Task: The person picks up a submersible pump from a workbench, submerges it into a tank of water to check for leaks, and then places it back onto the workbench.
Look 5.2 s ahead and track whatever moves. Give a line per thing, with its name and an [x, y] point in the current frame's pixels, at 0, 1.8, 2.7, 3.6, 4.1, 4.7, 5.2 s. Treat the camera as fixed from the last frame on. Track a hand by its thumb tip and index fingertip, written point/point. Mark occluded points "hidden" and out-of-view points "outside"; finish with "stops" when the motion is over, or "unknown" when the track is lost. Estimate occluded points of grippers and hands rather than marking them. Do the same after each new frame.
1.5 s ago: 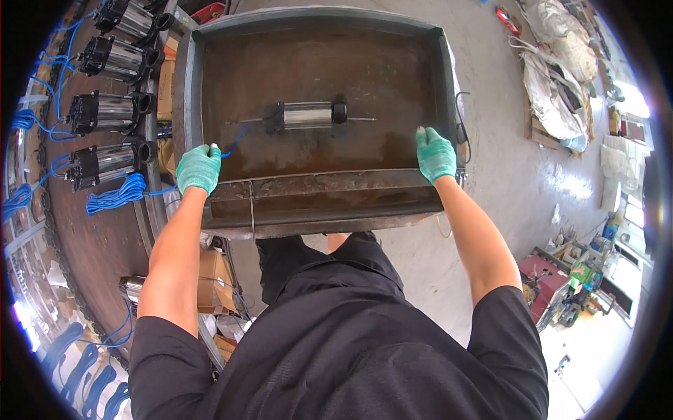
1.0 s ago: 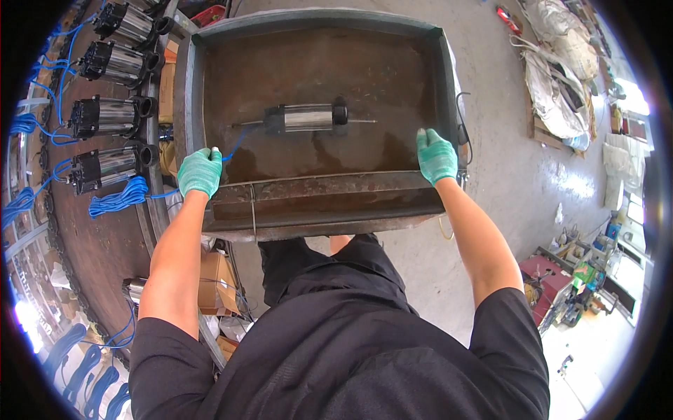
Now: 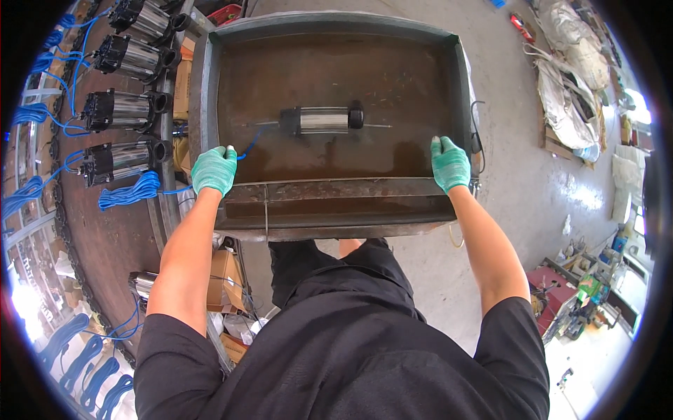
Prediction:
steel and black submersible pump: [323, 120] [330, 116] [332, 128] [327, 132] [324, 133] [285, 198] [296, 214]
metal test tube with cross handle and valve: [376, 126] [375, 123] [363, 145] [360, 148] [369, 149] [344, 192] [366, 206]
metal sealing rod: [267, 123] hidden hidden hidden hidden [195, 227] [224, 237]
left hand: [231, 146]/[225, 159] [326, 118]/[321, 114] [326, 128]/[317, 126] [322, 132]/[313, 131] [305, 129]/[291, 134] [319, 216]/[297, 225] [359, 234]/[343, 230]
right hand: [437, 138]/[440, 147] [431, 133]/[431, 142] [430, 135]/[428, 142] [430, 135]/[428, 141] [432, 140]/[431, 142] [363, 194]/[364, 187] [377, 209]/[375, 206]

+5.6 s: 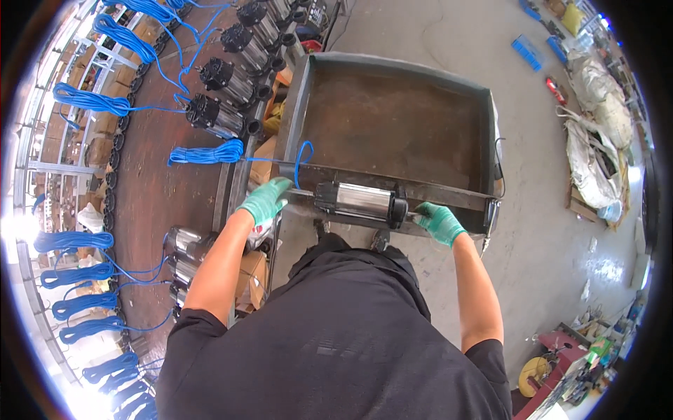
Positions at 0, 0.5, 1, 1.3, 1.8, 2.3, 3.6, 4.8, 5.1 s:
steel and black submersible pump: [361, 202] [369, 202] [370, 199] [370, 200] [369, 200] [370, 202] [375, 206] [362, 201] [369, 205]
metal test tube with cross handle and valve: [415, 215] [419, 220] [422, 216] [422, 218] [420, 214] [424, 218] [436, 217] [478, 224] [476, 238]
metal sealing rod: [300, 193] [306, 192] [308, 191] [310, 192] [309, 194] [307, 194] [304, 199] [306, 180] hidden
left hand: [285, 201]/[289, 181] [299, 183]/[300, 183] [296, 200]/[300, 181] [300, 193]/[302, 187] [300, 180]/[303, 189] [302, 178]/[300, 190] [291, 193]/[294, 196] [308, 165]/[308, 162] [288, 172]/[295, 187]
right hand: [417, 216]/[418, 209] [420, 221]/[425, 208] [427, 208]/[426, 222] [418, 228]/[425, 222] [419, 219]/[428, 215] [428, 207]/[427, 217] [427, 225]/[426, 220] [490, 229]/[488, 229] [495, 228]/[491, 227]

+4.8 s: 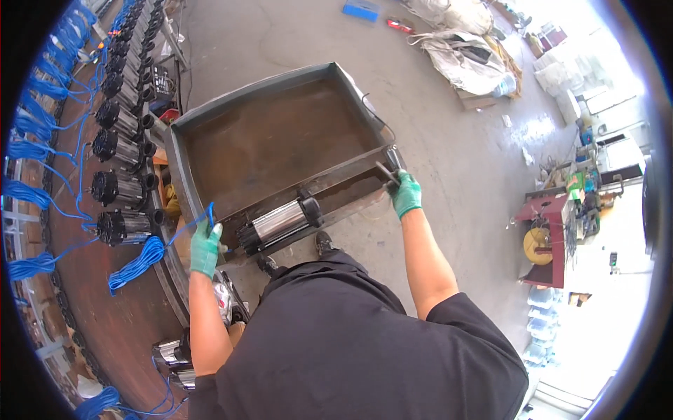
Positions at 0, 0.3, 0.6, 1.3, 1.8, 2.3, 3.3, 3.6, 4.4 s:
steel and black submersible pump: [280, 223] [285, 221] [318, 200] [339, 193] [303, 208] [282, 221] [307, 204] [275, 228] [292, 214]
metal test tube with cross handle and valve: [387, 173] [395, 185] hidden hidden hidden hidden hidden hidden hidden
metal sealing rod: [224, 236] hidden hidden hidden hidden hidden hidden [206, 242] [206, 242]
left hand: [217, 223]/[216, 221] [203, 239]/[218, 248] [184, 224]/[204, 210] [233, 201]/[261, 188] [172, 229]/[188, 233] [162, 256]/[184, 262] [185, 229]/[204, 235] [192, 265]/[205, 266] [177, 231]/[172, 251]
right hand: [401, 170]/[398, 171] [405, 166]/[402, 168] [360, 179]/[361, 176] [351, 174]/[348, 175] [350, 191]/[350, 181] [330, 194]/[331, 184] [353, 187]/[344, 168] [310, 198]/[304, 192] [318, 190]/[315, 177]

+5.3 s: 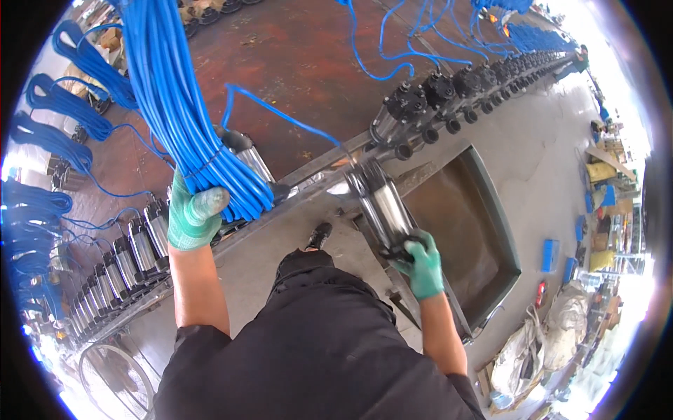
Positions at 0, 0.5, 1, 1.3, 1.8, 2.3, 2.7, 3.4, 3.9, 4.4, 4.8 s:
steel and black submersible pump: [383, 210] [293, 144] stops
coiled blue power cable: [184, 115] [166, 61] outside outside outside outside outside stops
steel and black submersible pump: [399, 118] [399, 118] [399, 118] [399, 118] [399, 118] [399, 118] [399, 118] [397, 128] [401, 246] [410, 272] [403, 267]
left hand: [225, 193]/[220, 127] [224, 164]/[201, 137] [241, 73]/[228, 53] [234, 16]/[232, 4] [224, 11]/[241, 5] [215, 18]/[228, 18] [243, 45]/[227, 41] [409, 106]/[401, 123] [460, 211]/[438, 234] [400, 229]/[396, 235] [381, 225]/[366, 227]
right hand: [411, 245]/[411, 231] [310, 151]/[312, 155] [419, 217]/[414, 216] [436, 248]/[431, 247] [439, 255]/[433, 254] [433, 256]/[426, 254] [432, 268]/[427, 264] [400, 319]/[394, 315] [411, 274]/[411, 258] [442, 300]/[444, 292] [440, 289]/[445, 289]

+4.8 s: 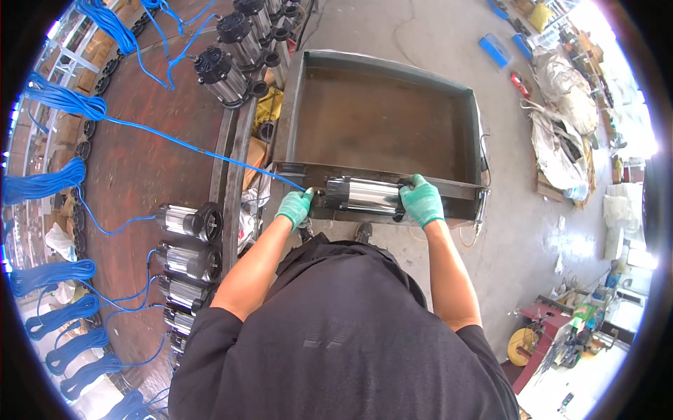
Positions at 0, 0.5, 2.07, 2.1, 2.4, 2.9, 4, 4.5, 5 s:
metal test tube with cross handle and valve: hidden [465, 223] [406, 207] [405, 207] [413, 205] [414, 207] [411, 206] [409, 206] [416, 207]
left hand: [311, 187]/[305, 199] [330, 201]/[314, 184] [329, 204]/[311, 185] [329, 204]/[311, 185] [329, 203]/[311, 185] [327, 203]/[312, 187] [330, 204]/[313, 186] stops
right hand: [404, 186]/[412, 180] [458, 217]/[467, 219] [412, 200]/[411, 200] [411, 201]/[412, 200] [419, 198]/[412, 201] [421, 193]/[413, 205] [414, 193]/[411, 207] [415, 193]/[406, 200] [416, 210]/[413, 206]

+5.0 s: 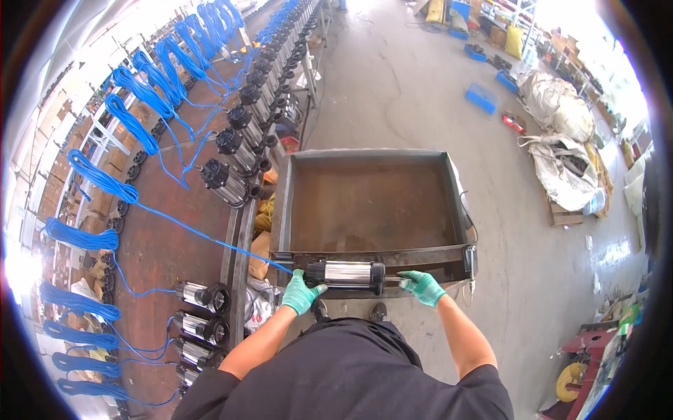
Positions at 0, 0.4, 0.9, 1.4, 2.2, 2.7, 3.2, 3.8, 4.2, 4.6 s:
metal air inflator with hose: [471, 262] [471, 262] [471, 262] [471, 262] [470, 240] [416, 287] [414, 287] [424, 289] [467, 263] [456, 261]
right hand: [400, 281]/[399, 279] [396, 282]/[402, 260] [392, 283]/[394, 272] [387, 290]/[382, 274] [463, 241]/[474, 239] [415, 272]/[410, 274] [412, 270]/[407, 275] [424, 273]/[422, 269] [470, 252]/[472, 250] [409, 241]/[415, 234]

